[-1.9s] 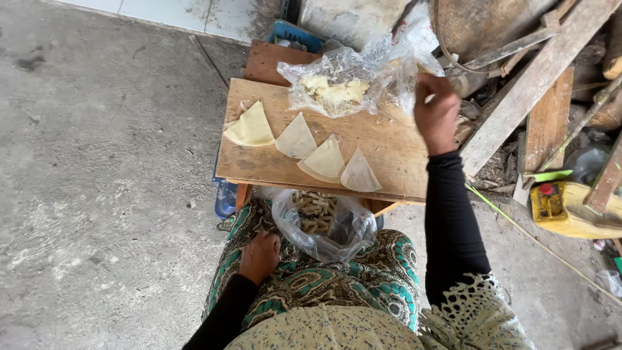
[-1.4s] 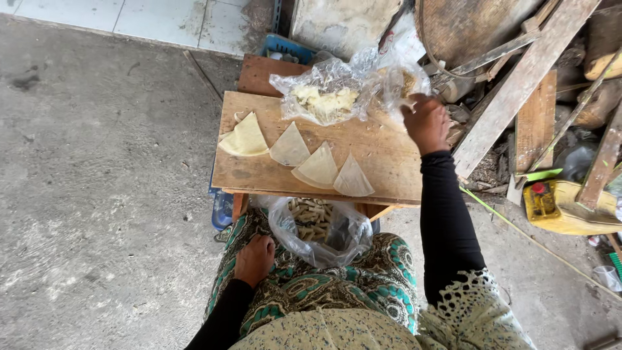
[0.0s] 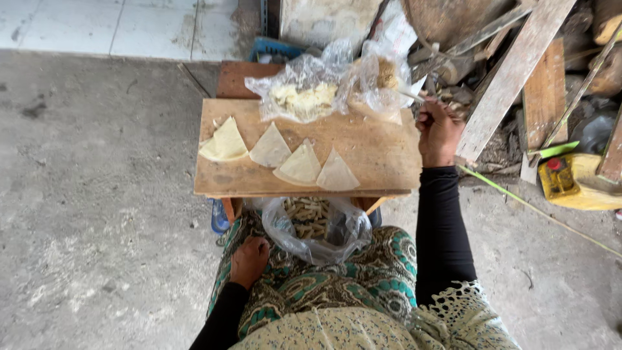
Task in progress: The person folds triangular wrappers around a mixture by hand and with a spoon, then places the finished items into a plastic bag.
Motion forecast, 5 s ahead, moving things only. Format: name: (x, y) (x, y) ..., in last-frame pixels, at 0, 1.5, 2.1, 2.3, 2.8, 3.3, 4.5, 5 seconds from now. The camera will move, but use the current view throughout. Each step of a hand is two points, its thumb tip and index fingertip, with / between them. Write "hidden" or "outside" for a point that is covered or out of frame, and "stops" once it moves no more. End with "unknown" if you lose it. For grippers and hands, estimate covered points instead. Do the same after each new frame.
white plastic spoon: (410, 95) (358, 169) (362, 164) (337, 159) (319, 158) (322, 157) (411, 76) hidden
left hand: (265, 244)/(264, 244) (266, 241)/(264, 243) (267, 240)/(265, 243) (268, 240)/(265, 242) (267, 240)/(265, 242) (266, 241)/(265, 243) (265, 240)/(263, 241) (305, 197)/(301, 199)
right hand: (432, 103)/(429, 102) (387, 172)/(383, 169) (390, 166)/(385, 163) (367, 160)/(362, 157) (347, 162)/(342, 158) (350, 160)/(346, 157) (416, 98)/(406, 91) (393, 122)/(407, 110)

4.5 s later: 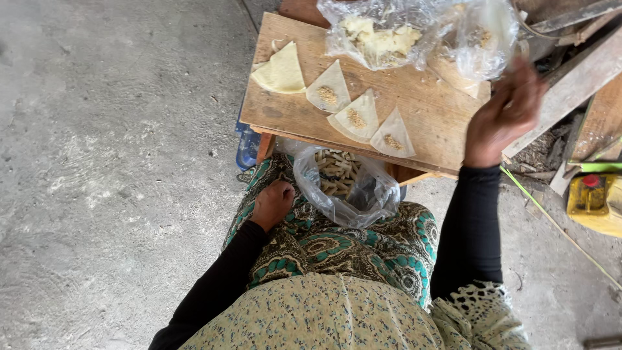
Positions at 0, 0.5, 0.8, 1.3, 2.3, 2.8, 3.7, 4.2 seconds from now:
thin triangular pastry wrapper: (393, 137) (393, 137) (393, 137) (397, 131) (396, 122) stops
left hand: (291, 191)/(289, 192) (354, 158)/(348, 159) (375, 141)/(368, 144) (374, 140)/(368, 141) (381, 145)/(387, 139) (385, 136)/(385, 134) (379, 134)/(378, 131) (380, 141)/(383, 125)
right hand: (517, 77)/(509, 66) (474, 99)/(502, 88) (409, 151)/(417, 150) (417, 142)/(421, 143) (402, 150)/(399, 140) (406, 141)/(404, 135) (405, 140)/(403, 133) (399, 143)/(404, 123)

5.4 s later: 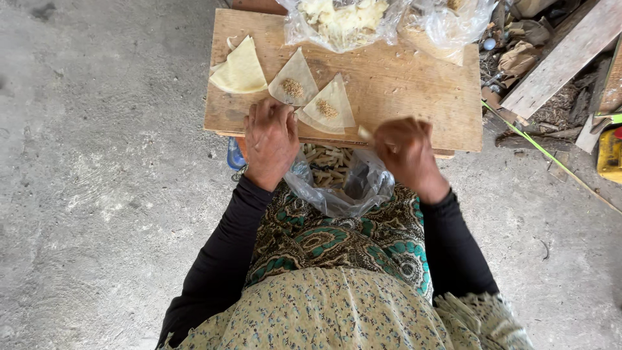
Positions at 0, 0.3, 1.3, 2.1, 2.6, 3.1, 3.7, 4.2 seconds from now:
thin triangular pastry wrapper: (328, 107) (328, 107) (330, 100) (331, 98) (331, 96) (337, 93) (337, 91) (335, 98)
left hand: (294, 117)/(290, 111) (306, 113)/(296, 107) (324, 105)/(323, 89) (320, 118)/(322, 113) (327, 113)/(323, 109) (323, 104)/(325, 102) (328, 99)/(330, 92) (328, 107)/(330, 86)
right hand: (373, 136)/(380, 142) (356, 128)/(362, 124) (348, 120)/(344, 114) (342, 109)/(343, 108) (344, 123)/(337, 111) (341, 101)/(341, 102) (344, 118)/(341, 100) (338, 115)/(341, 87)

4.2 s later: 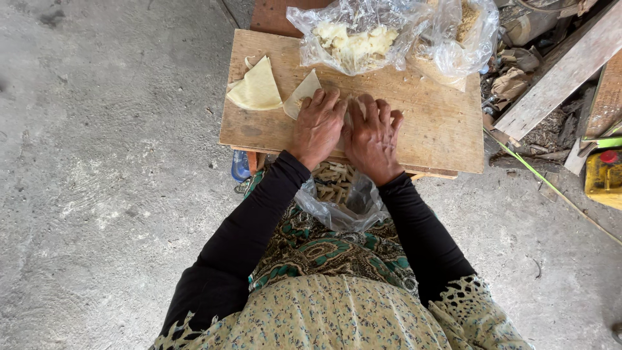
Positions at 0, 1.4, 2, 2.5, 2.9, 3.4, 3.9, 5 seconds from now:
thin triangular pastry wrapper: (348, 109) (369, 149) hidden hidden hidden hidden hidden hidden
thin triangular pastry wrapper: (339, 138) (339, 138) (336, 126) (349, 129) (368, 132) stops
left hand: (338, 117)/(341, 98) (315, 128)/(305, 126) (328, 121)/(324, 119) (341, 125)/(338, 126) (353, 135)/(351, 135) (350, 138)/(344, 134) (350, 139)/(344, 135) (340, 129)/(339, 126)
right hand: (348, 125)/(353, 99) (359, 142)/(365, 141) (347, 132)/(351, 130) (370, 131)/(371, 128) (404, 138)/(412, 132) (455, 35)/(451, 42) (461, 40)/(451, 47) (413, 144)/(407, 140)

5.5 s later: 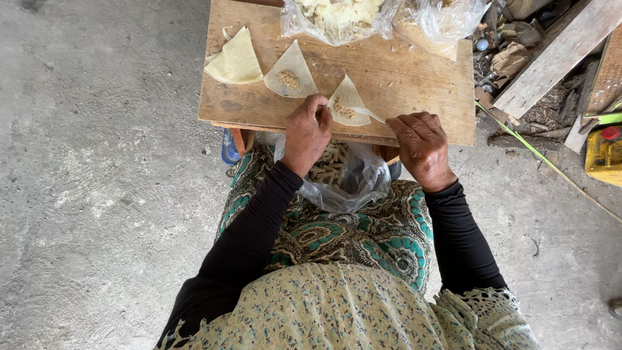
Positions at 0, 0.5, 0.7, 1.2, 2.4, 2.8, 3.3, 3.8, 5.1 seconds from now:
white plastic spoon: (369, 114) (479, 13) (459, 6) stops
left hand: (326, 108)/(326, 104) (330, 108)/(331, 104) (332, 109)/(333, 101) (333, 111)/(332, 96) (337, 114)/(341, 101) (334, 119)/(337, 121) (345, 117)/(338, 115) (339, 115)/(333, 111) (335, 124)/(335, 109)
right hand: (398, 129)/(392, 120) (490, 22)/(487, 15) (470, 33)/(483, 14) (364, 123)/(373, 118) (354, 126)/(354, 113) (355, 132)/(357, 110) (359, 110)/(359, 108) (356, 122)/(355, 112) (359, 123)/(351, 107)

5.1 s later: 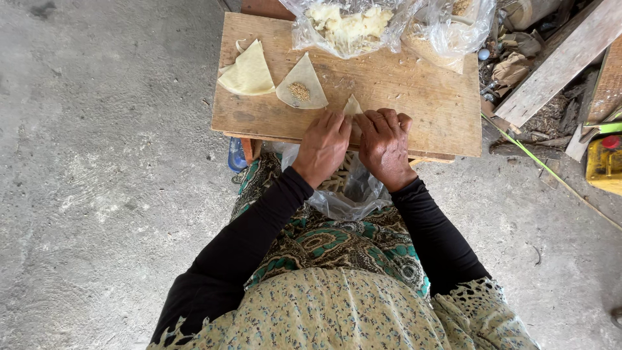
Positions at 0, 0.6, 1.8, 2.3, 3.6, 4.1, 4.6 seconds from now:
thin triangular pastry wrapper: (301, 86) (301, 86) (303, 87) (303, 89) (322, 101) stops
left hand: (343, 133)/(344, 118) (338, 121)/(341, 100) (285, 97)/(276, 99) (281, 101)/(278, 101) (314, 114)/(310, 110) (314, 120)/(318, 116) (320, 109)/(316, 109)
right hand: (367, 132)/(360, 116) (353, 114)/(355, 91) (330, 109)/(336, 101) (324, 98)/(331, 100) (341, 122)/(332, 115) (335, 126)/(328, 118) (340, 113)/(336, 107)

